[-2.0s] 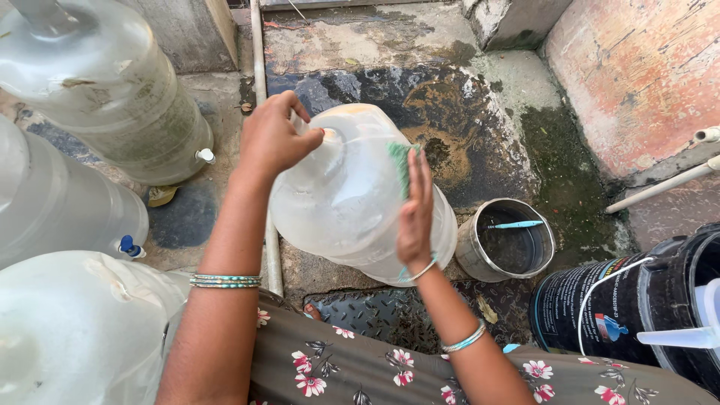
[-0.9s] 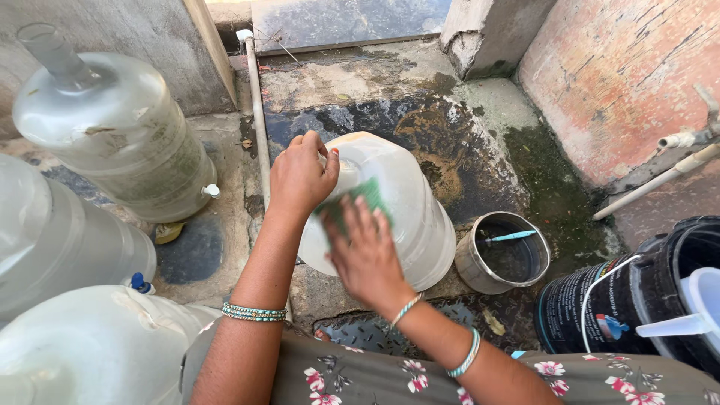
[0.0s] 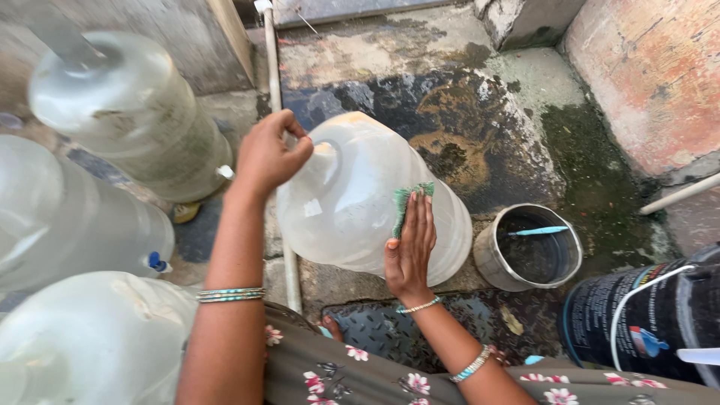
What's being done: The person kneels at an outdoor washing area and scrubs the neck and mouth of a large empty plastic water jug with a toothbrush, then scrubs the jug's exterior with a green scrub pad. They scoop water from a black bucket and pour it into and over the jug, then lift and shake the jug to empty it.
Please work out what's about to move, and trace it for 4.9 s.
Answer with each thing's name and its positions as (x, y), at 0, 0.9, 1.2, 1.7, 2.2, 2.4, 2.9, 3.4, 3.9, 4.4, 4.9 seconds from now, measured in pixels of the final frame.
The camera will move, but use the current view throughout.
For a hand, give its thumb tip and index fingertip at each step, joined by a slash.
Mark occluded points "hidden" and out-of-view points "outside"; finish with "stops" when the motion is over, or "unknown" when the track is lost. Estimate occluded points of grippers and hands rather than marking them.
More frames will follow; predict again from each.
large translucent plastic water jug: (367, 199) (355, 206) (353, 213) (358, 203) (353, 207) (355, 204) (358, 196) (357, 196) (366, 196) (375, 203) (378, 197)
green scrub pad: (409, 206) (467, 223) (457, 216) (402, 204) (467, 258) (462, 251) (447, 232) (449, 231) (393, 246) (432, 195) (421, 192)
left hand: (307, 144)/(295, 140) (282, 149)/(272, 150) (276, 157)/(266, 156) (288, 144)/(278, 145) (282, 146)/(272, 145) (281, 146)/(272, 147) (288, 138)/(278, 142) (293, 141)/(279, 142) (306, 136)/(292, 135) (323, 137)/(311, 138) (344, 138)/(332, 135)
right hand: (394, 240)/(412, 199) (491, 213)/(459, 216) (478, 199)/(449, 197) (420, 232)/(413, 192) (488, 241)/(441, 247) (487, 246)/(439, 243) (455, 236)/(451, 226) (451, 227)/(452, 214) (380, 264)/(404, 224) (436, 201)/(435, 169) (410, 215)/(421, 178)

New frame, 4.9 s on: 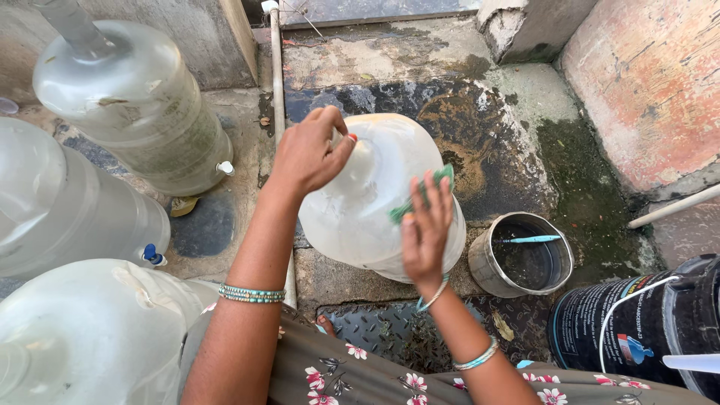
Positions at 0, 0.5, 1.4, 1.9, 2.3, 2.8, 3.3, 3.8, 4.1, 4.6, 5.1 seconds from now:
large translucent plastic water jug: (380, 197) (388, 193) (396, 198) (380, 197) (390, 200) (380, 193) (383, 196) (361, 194) (360, 199) (354, 195) (346, 198)
green scrub pad: (422, 195) (407, 232) (420, 201) (373, 214) (309, 182) (426, 204) (399, 227) (393, 241) (419, 225) (400, 219) (448, 250)
left hand: (349, 137)/(337, 134) (355, 127)/(341, 126) (419, 161)/(402, 146) (388, 149)/(372, 142) (394, 152)/(379, 144) (376, 146)/(360, 135) (369, 149)/(349, 140) (331, 154)/(314, 140) (322, 164)/(307, 150) (315, 159)/(292, 147) (297, 161)/(283, 151)
right hand: (410, 216)/(422, 181) (379, 247)/(411, 211) (398, 215)/(427, 166) (325, 251)/(342, 209) (301, 219)/(302, 180) (416, 218)/(437, 177) (381, 243)/(401, 199) (378, 255)/(410, 219) (422, 233)/(432, 204) (401, 233)/(412, 201) (455, 240)/(440, 239)

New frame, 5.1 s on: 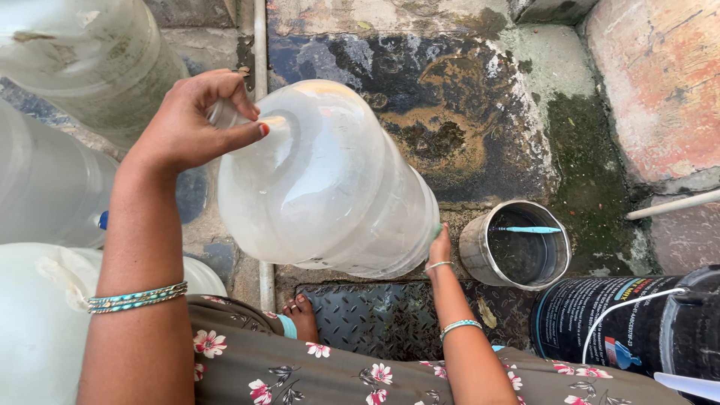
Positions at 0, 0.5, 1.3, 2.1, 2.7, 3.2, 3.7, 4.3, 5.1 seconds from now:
large translucent plastic water jug: (323, 182) (334, 195) (335, 185) (329, 175) (326, 174) (331, 176) (342, 172) (358, 170) (353, 153)
green scrub pad: (436, 232) (454, 235) (403, 218) (447, 245) (440, 205) (378, 206) (380, 183) (405, 130) (366, 220)
left hand: (263, 134)/(244, 120) (267, 122)/(249, 116) (258, 128)/(237, 120) (245, 112)/(224, 107) (245, 109)/(225, 106) (258, 109)/(240, 104) (277, 94)/(262, 95) (330, 90)/(310, 77) (305, 80)/(280, 59)
right hand: (445, 222)/(428, 219) (462, 221)/(441, 218) (390, 226)/(416, 198) (453, 232)/(432, 231) (428, 199)/(444, 187) (372, 222)/(396, 180) (365, 201)/(394, 163) (379, 163)/(390, 122) (332, 238)/(375, 203)

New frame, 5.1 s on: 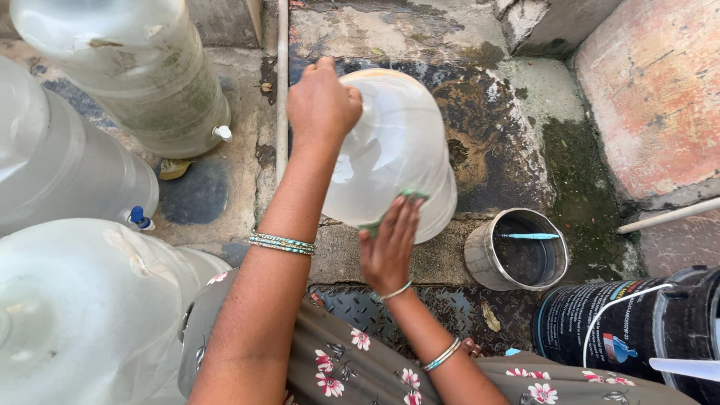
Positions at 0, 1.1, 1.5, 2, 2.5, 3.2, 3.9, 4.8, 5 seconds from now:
large translucent plastic water jug: (382, 155) (387, 154) (385, 155) (378, 156) (383, 167) (380, 163) (370, 182) stops
green scrub pad: (396, 211) (393, 197) (432, 175) (410, 197) (445, 203) hidden hidden (436, 196) (405, 199)
left hand: (346, 90)/(324, 72) (347, 95)/(332, 83) (350, 98)/(333, 88) (337, 107)/(317, 99) (327, 122)/(311, 111) (318, 116)/(309, 108) (302, 108)/(291, 106) (294, 103)/(282, 108) (304, 104)/(284, 109)
right hand: (365, 227)/(404, 196) (363, 232)/(384, 193) (414, 200)/(443, 161) (399, 225)/(430, 180) (452, 207)/(447, 176) (461, 225)/(444, 216) (482, 219)/(473, 225) (429, 208)/(438, 180) (389, 228)/(409, 188)

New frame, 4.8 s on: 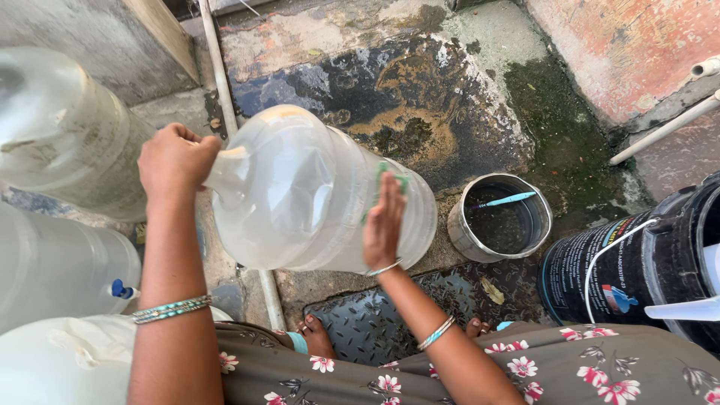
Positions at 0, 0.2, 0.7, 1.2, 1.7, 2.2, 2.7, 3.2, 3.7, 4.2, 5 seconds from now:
large translucent plastic water jug: (318, 191) (320, 192) (326, 183) (326, 181) (329, 174) (322, 169) (324, 173) (334, 187) (345, 195) (360, 213) (350, 203)
green scrub pad: (385, 191) (348, 207) (381, 167) (358, 171) (307, 239) (362, 207) (386, 170) (376, 178) (360, 146) (341, 118) (355, 201)
left hand: (209, 144)/(201, 151) (218, 142)/(202, 153) (248, 137)/(216, 130) (266, 141)/(238, 130) (276, 123)/(241, 108) (270, 120)/(236, 107) (265, 131)/(240, 122) (287, 139)/(264, 130) (319, 142)/(311, 144) (320, 151)/(320, 140) (301, 150)/(299, 148)
right hand: (378, 208)/(386, 173) (337, 243)/(350, 194) (386, 197)/(386, 155) (368, 191)/(361, 142) (290, 275)/(290, 241) (347, 225)/(378, 185) (394, 183)/(394, 145) (375, 206)/(376, 145) (343, 173)/(343, 139) (336, 138)/(334, 125) (335, 234)/(340, 181)

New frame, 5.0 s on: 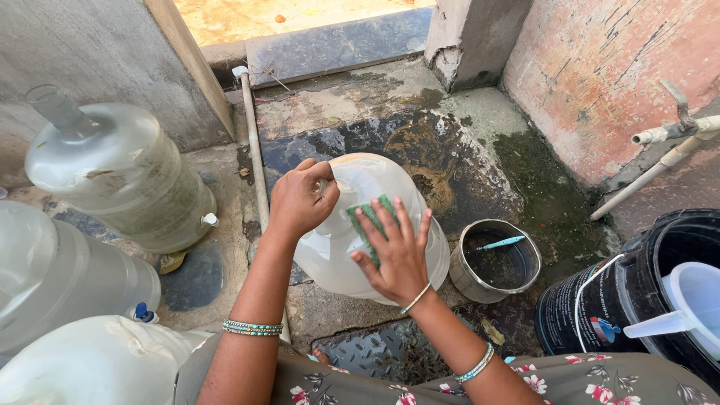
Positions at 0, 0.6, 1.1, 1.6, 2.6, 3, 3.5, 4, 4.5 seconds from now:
large translucent plastic water jug: (368, 228) (350, 226) (342, 218) (341, 224) (336, 235) (336, 230) (339, 227) (334, 227) (330, 218)
green scrub pad: (372, 226) (401, 219) (446, 242) (450, 268) (364, 244) (371, 228) (363, 245) (430, 248) (405, 234)
left hand: (333, 184)/(330, 183) (297, 181)/(289, 185) (283, 193)/(273, 193) (274, 181)/(261, 188) (259, 189)/(253, 191) (279, 185)/(266, 183) (300, 194)/(271, 183) (283, 206)/(258, 195) (278, 198)/(251, 190)
right hand: (355, 252)/(360, 211) (406, 240)/(403, 208) (458, 241)/(454, 240) (462, 248)/(434, 246) (342, 285)/(364, 236) (366, 258)/(377, 212) (343, 282)/(366, 236) (432, 253)/(436, 239) (404, 246)/(411, 226)

